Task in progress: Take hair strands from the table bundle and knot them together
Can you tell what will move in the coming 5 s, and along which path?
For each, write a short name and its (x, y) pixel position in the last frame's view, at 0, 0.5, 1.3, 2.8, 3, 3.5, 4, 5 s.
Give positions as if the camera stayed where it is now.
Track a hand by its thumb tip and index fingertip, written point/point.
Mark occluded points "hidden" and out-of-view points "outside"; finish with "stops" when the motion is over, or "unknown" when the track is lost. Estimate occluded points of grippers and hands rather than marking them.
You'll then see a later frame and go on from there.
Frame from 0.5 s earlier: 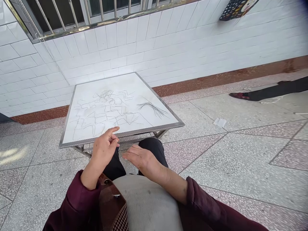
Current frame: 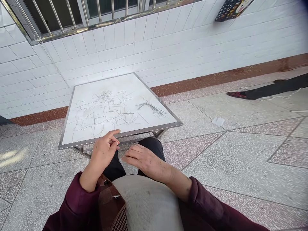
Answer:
thin dark strand: (121, 151) (124, 151) (123, 146) (135, 140) (140, 134) (143, 117) (130, 103) (124, 106)
left hand: (116, 142)/(121, 132) (120, 142)/(123, 132) (119, 138)/(116, 129) (121, 144)/(124, 146) (120, 150)/(123, 150) (120, 156)/(122, 157) (119, 153)/(122, 154) (119, 153)/(122, 155)
right hand: (129, 159)/(123, 161) (131, 157)/(127, 161) (128, 154)/(126, 151) (147, 132)/(147, 132) (148, 130)/(148, 129) (150, 114)/(152, 115) (136, 97)/(135, 97) (130, 101)/(129, 102)

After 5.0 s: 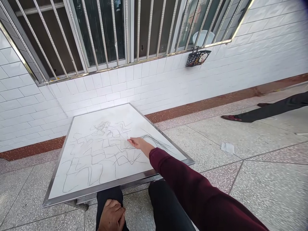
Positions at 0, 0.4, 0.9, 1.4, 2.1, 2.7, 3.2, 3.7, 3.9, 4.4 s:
thin dark strand: hidden hidden hidden (152, 155) (139, 201) (131, 210) (132, 206) (134, 205) (138, 206) (139, 197)
left hand: (123, 211)/(126, 214) (122, 212)/(127, 212) (120, 211)/(125, 211) (120, 210)/(124, 211) (130, 188)/(127, 175) (125, 196)/(124, 190) (130, 202)/(129, 195) (136, 209)/(140, 207) (143, 216)/(145, 214) (130, 205)/(131, 199)
right hand: (129, 134)/(128, 134) (149, 149)/(148, 149) (151, 158)/(149, 157) (153, 156)/(153, 157) (145, 203)/(148, 206) (135, 223)/(136, 221) (136, 214)/(135, 219) (136, 203)/(134, 202) (139, 199)/(139, 202) (150, 189)/(148, 191)

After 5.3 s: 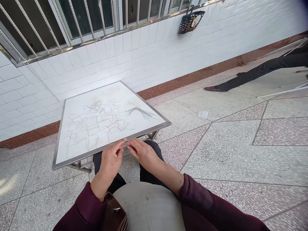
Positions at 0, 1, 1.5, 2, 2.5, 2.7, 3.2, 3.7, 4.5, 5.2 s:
thin dark strand: (125, 146) (123, 148) (122, 148) (121, 148) (120, 150) (119, 150) (119, 150) (120, 150) (118, 152) (117, 153)
left hand: (121, 149)/(126, 140) (121, 150)/(123, 140) (120, 150)/(120, 138) (117, 149)/(118, 137) (116, 148)/(118, 137) (115, 148)/(118, 137) (116, 148)/(119, 138) (115, 148)/(118, 138) (112, 148)/(115, 137) (107, 141)/(107, 134)
right hand: (130, 146)/(128, 149) (127, 147)/(125, 149) (127, 148)/(125, 151) (124, 149)/(122, 147) (123, 151)/(121, 149) (123, 151)/(120, 150) (123, 151)/(120, 149) (124, 152)/(120, 150) (122, 155)/(118, 154) (122, 153)/(121, 154)

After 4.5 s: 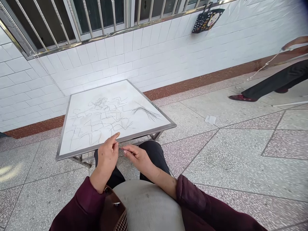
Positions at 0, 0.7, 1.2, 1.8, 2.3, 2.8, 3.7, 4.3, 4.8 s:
thin dark strand: (121, 148) (120, 148) (119, 150) (124, 151) (118, 154) (117, 155) (124, 153) stops
left hand: (116, 144)/(119, 134) (111, 136)/(111, 129) (108, 145)/(110, 139) (120, 150)/(123, 141) (116, 144)/(118, 140) (117, 144)/(118, 142) (123, 153)/(126, 149) (124, 151)/(125, 145) (126, 155)/(123, 144)
right hand: (125, 151)/(121, 150) (125, 149)/(124, 151) (126, 147)/(125, 150) (124, 151)/(124, 153) (120, 157)/(120, 156) (121, 159)/(119, 158) (127, 161)/(123, 165) (130, 156)/(128, 153) (129, 153)/(130, 146)

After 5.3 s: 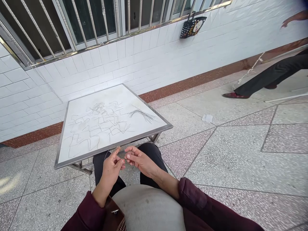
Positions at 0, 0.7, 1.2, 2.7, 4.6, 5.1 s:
thin dark strand: (121, 155) (123, 156) (120, 157) (114, 144) hidden hidden
left hand: (124, 159)/(120, 147) (122, 162)/(122, 151) (120, 166)/(124, 158) (119, 159)/(122, 157) unknown
right hand: (126, 155)/(126, 152) (127, 154)/(127, 151) (122, 155)/(121, 156) (117, 140)/(114, 142) (146, 108)/(146, 110) (143, 111)/(144, 110)

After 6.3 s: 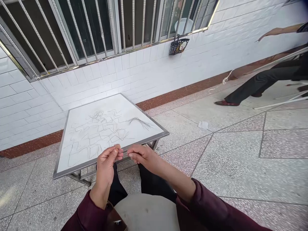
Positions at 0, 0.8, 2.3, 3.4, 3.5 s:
thin dark strand: (125, 151) (124, 151) (122, 156) (126, 158) (126, 159)
left hand: (117, 149)/(118, 147) (115, 154)/(122, 146) (118, 159)/(116, 147) (125, 165)/(122, 149) (125, 165)/(122, 150)

